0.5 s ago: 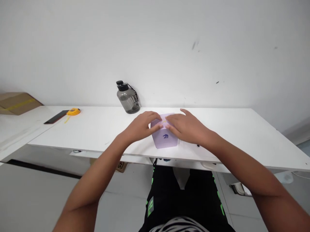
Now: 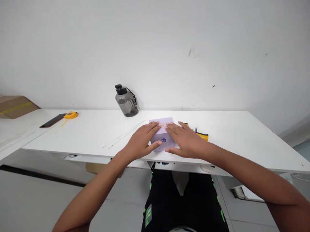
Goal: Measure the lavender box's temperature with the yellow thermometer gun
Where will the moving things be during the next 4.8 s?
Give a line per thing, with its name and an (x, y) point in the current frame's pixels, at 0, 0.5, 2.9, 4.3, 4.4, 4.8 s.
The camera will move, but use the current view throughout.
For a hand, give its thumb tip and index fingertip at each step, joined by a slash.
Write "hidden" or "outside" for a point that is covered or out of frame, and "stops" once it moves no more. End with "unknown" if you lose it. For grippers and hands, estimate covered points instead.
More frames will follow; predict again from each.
lavender box: (163, 134) (163, 135) (164, 119) (163, 119) (161, 118) (156, 117)
yellow thermometer gun: (199, 135) hidden (198, 112) (180, 121) (186, 117) (199, 113)
left hand: (160, 141)/(161, 125) (159, 144)/(160, 127) (161, 117)/(156, 114) (158, 116)/(159, 117) (155, 115)/(154, 117) (150, 114)/(148, 117)
right hand: (165, 150)/(163, 128) (169, 146)/(166, 124) (193, 121)/(190, 114) (174, 130)/(173, 131) (179, 125)/(179, 125) (190, 119)/(190, 120)

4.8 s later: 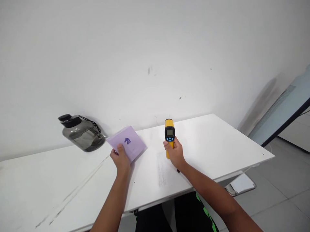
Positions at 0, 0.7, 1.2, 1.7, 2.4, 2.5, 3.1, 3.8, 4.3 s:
lavender box: (127, 144) (128, 144) (128, 144) (127, 143) (130, 144) (130, 143) (131, 144) (142, 143) (142, 143)
yellow thermometer gun: (170, 136) (169, 136) (169, 137) (168, 137) (175, 133) (175, 134) (163, 142) (152, 153) (152, 152)
left hand: (118, 144)/(118, 147) (117, 144)/(117, 147) (117, 144)/(118, 147) (118, 144)/(117, 147) (122, 144)/(118, 146) (123, 144)/(119, 145) (124, 145)/(121, 145) (137, 145)/(132, 144) (138, 145)/(132, 144)
right hand: (164, 141)/(165, 140) (164, 142)/(165, 142) (164, 141)/(165, 142) (163, 141)/(164, 143) (168, 135)/(171, 135) (167, 136)/(171, 136) (158, 147)/(160, 147) (149, 163)/(151, 159) (149, 163)/(150, 159)

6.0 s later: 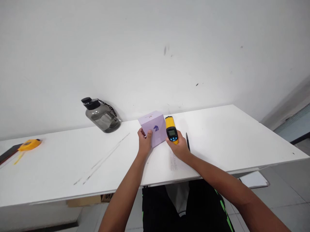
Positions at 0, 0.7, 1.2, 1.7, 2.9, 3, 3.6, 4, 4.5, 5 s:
right hand: (166, 138)/(169, 132) (169, 134)/(173, 132) (169, 135)/(172, 131) (169, 135)/(172, 131) (178, 129)/(173, 136) (179, 129)/(173, 136) (178, 130)/(174, 136) (177, 131)/(172, 136) (184, 126)/(172, 130) (181, 127)/(172, 132)

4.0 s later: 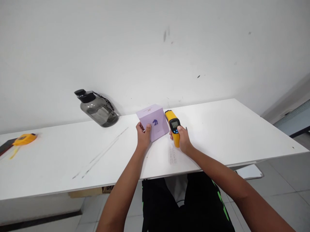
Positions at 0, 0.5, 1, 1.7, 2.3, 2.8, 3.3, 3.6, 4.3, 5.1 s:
lavender box: (154, 122) (154, 122) (153, 122) (147, 121) stops
yellow thermometer gun: (174, 127) (177, 125) (176, 127) (172, 129) (169, 133) (168, 134) stops
left hand: (149, 124)/(143, 122) (149, 124)/(143, 122) (149, 124)/(142, 122) (142, 122)/(137, 123) stops
right hand: (177, 126)/(172, 131) (184, 120)/(171, 124) (181, 121)/(171, 126) (179, 122)/(169, 135) (177, 126)/(168, 142) (177, 126)/(168, 144) (175, 127)/(166, 143) stops

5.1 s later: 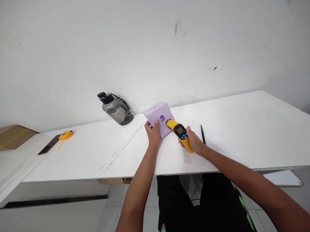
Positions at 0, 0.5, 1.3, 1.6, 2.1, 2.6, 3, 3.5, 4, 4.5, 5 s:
lavender box: (160, 119) (159, 119) (160, 120) (160, 120) (160, 119) (160, 119) (160, 119) (160, 119) (160, 117) (163, 120) (167, 122)
left hand: (156, 120)/(151, 120) (156, 120)/(151, 120) (156, 120)/(151, 120) (156, 120)/(151, 120) (156, 120)/(151, 120) (156, 120)/(151, 120) (156, 120)/(151, 120) (157, 121)/(153, 119) (158, 120)/(153, 119) (155, 121)/(157, 120) (161, 122)/(158, 121)
right hand: (188, 125)/(181, 141) (188, 124)/(181, 141) (190, 124)/(181, 141) (190, 124)/(181, 141) (190, 124)/(181, 141) (190, 124)/(181, 141) (191, 124)/(181, 141) (195, 120)/(179, 132) (194, 121)/(181, 137) (188, 125)/(182, 142) (191, 123)/(183, 138)

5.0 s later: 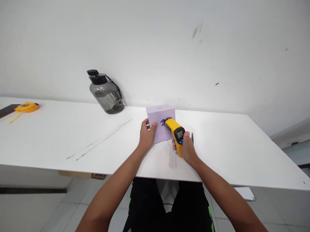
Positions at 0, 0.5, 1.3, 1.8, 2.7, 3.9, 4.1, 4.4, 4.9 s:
yellow thermometer gun: (177, 134) (177, 134) (176, 135) (175, 135) (169, 137) (172, 136) (172, 136) (173, 135) (175, 135)
left hand: (155, 122)/(151, 119) (158, 124)/(148, 119) (158, 124)/(147, 120) (156, 122)/(146, 119) stops
right hand: (187, 130)/(174, 143) (186, 129)/(175, 143) (184, 130)/(174, 145) (185, 130)/(173, 143) (170, 139)/(166, 139) (178, 136)/(170, 139) (176, 137)/(170, 139) stops

